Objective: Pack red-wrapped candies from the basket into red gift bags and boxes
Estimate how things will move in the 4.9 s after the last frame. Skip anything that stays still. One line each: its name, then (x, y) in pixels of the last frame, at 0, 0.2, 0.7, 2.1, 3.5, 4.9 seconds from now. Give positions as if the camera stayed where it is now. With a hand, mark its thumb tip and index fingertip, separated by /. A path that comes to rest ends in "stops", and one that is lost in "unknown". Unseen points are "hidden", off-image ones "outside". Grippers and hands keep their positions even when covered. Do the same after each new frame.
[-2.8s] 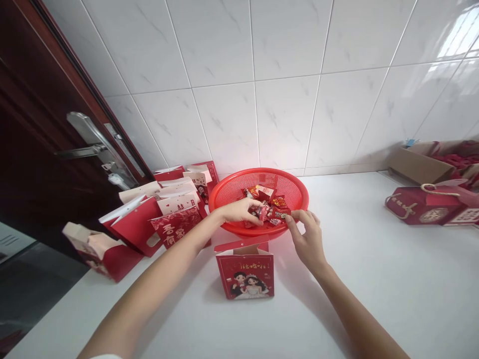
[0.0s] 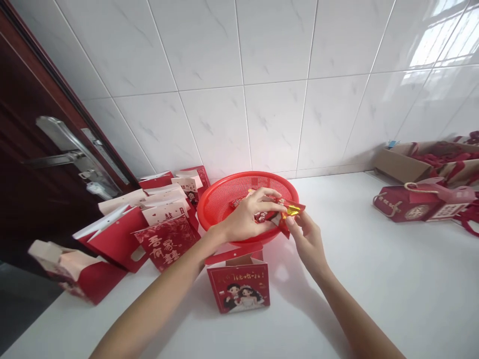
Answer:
left hand: (275, 223)/(288, 213) (283, 220)/(284, 191) (286, 208)/(280, 214) (251, 194)/(244, 197) (242, 197)/(248, 199) (255, 205)/(255, 210)

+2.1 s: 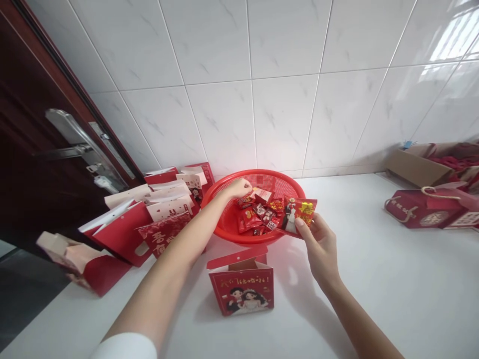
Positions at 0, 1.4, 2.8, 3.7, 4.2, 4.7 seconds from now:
left hand: (257, 192)/(249, 195) (248, 195)/(253, 197) (260, 204)/(260, 209) (258, 178)/(260, 185) (249, 198)/(245, 197) (245, 189)/(241, 191)

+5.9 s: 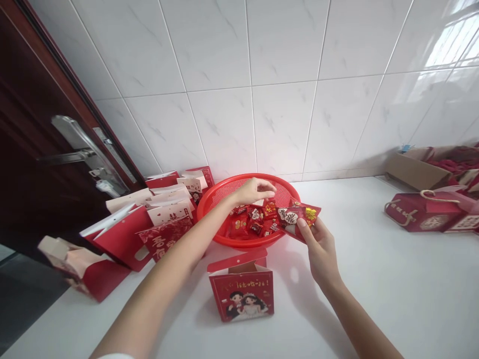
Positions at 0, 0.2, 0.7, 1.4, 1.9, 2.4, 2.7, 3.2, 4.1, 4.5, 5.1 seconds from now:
red candy packet with gold print: (306, 218) (305, 220) (305, 219) (305, 220) (305, 220) (311, 228) (313, 229) (311, 230) (309, 225) stops
dark red candy packet with white label: (289, 216) (289, 217) (289, 217) (290, 217) (290, 218) (294, 227) (294, 228) (291, 229) (291, 225) stops
left hand: (274, 196)/(276, 195) (255, 208)/(260, 209) (264, 225)/(267, 222) (263, 221)/(273, 215) (253, 196)/(255, 195) (260, 223)/(256, 216) (253, 213)/(256, 210) (246, 202)/(248, 202) (257, 203)/(252, 204) (257, 204)/(257, 205) (257, 229)/(258, 225)
right hand: (299, 217)/(293, 213) (300, 217)/(293, 214) (300, 217)/(293, 215) (299, 217)/(292, 215) (300, 217)/(293, 214) (305, 223)/(301, 222) (305, 225)/(303, 223) (303, 227)/(301, 223) (302, 223)/(299, 222) stops

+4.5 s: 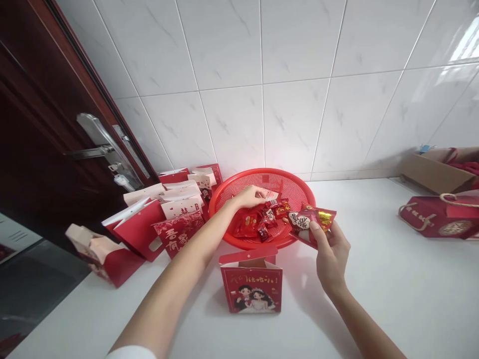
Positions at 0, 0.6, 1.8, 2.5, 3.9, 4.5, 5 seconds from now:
red candy packet with gold print: (318, 222) (316, 221) (315, 218) (319, 216) (305, 254) (306, 254) (296, 246)
dark red candy packet with white label: (300, 221) (299, 220) (299, 217) (300, 216) (280, 265) (279, 264) (273, 261)
small red and black wrapped candy: (263, 232) (263, 232) (273, 205) (231, 229) (231, 252) (236, 240) (226, 253)
left hand: (265, 202)/(265, 203) (264, 227)/(266, 223) (269, 208)/(268, 204) (232, 223)/(238, 229) (255, 266)/(246, 262) (252, 243)/(257, 248) (236, 281)/(262, 248)
right hand: (311, 219)/(309, 220) (311, 218)/(308, 219) (310, 217)/(304, 213) (312, 219)/(308, 208) (292, 265)/(281, 255) (292, 264)/(283, 259) (281, 258)/(280, 248)

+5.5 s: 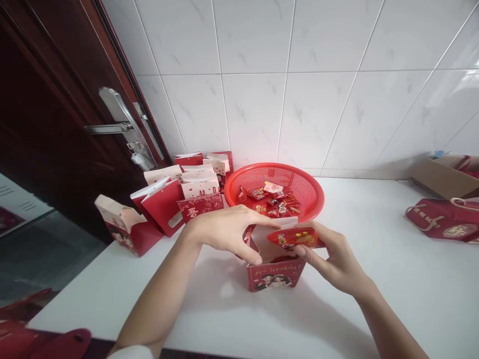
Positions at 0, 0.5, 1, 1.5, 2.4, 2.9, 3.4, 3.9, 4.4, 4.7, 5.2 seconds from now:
red gift bag with bride and groom picture: (274, 262) (275, 264) (277, 266) (277, 265) (278, 262) (278, 262) (278, 262) (281, 263) (277, 258) (278, 260) (283, 268)
red candy packet with gold print: (296, 237) (294, 233) (287, 262) (281, 261) hidden hidden hidden hidden hidden hidden (277, 274)
small red and black wrapped candy: (248, 235) (250, 237) hidden hidden hidden (294, 227) (294, 228) (299, 223) (298, 230) (290, 239) (296, 254)
left hand: (258, 262)/(288, 227) (261, 267)/(286, 241) (268, 286)/(299, 237) unknown
right hand: (294, 246)/(287, 237) (291, 241)/(287, 238) (296, 267)/(285, 260) (288, 261)/(281, 272) (282, 246)/(280, 239) (299, 229)/(293, 232) (296, 230)/(292, 235) (304, 226)/(301, 228) (301, 234)/(298, 231) (301, 241)/(302, 235) (308, 258)/(308, 258)

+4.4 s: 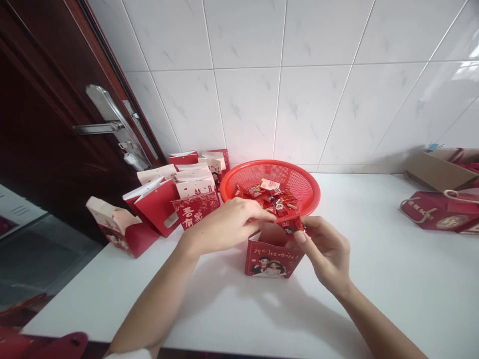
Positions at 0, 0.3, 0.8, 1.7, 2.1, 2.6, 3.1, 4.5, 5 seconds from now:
red gift bag with bride and groom picture: (272, 255) (273, 257) (278, 265) (276, 239) (288, 236) (275, 235) (275, 234) (302, 198) (306, 193)
small red and black wrapped candy: (293, 226) (285, 235) (291, 251) hidden hidden hidden hidden hidden hidden
left hand: (263, 220)/(279, 224) (265, 230)/(274, 243) (283, 278)/(298, 243) (256, 217)/(273, 200) (268, 190)/(274, 194) (269, 196)/(272, 191) (269, 192)/(269, 188) (295, 213)/(295, 171) (285, 195)/(291, 175)
right hand: (296, 231)/(293, 228) (296, 238)/(296, 232) (303, 254)/(302, 254) (303, 233)/(296, 202) (297, 212)/(294, 219) (295, 215)/(288, 212) (295, 217)/(285, 211) (316, 198)/(292, 206) (303, 217)/(313, 198)

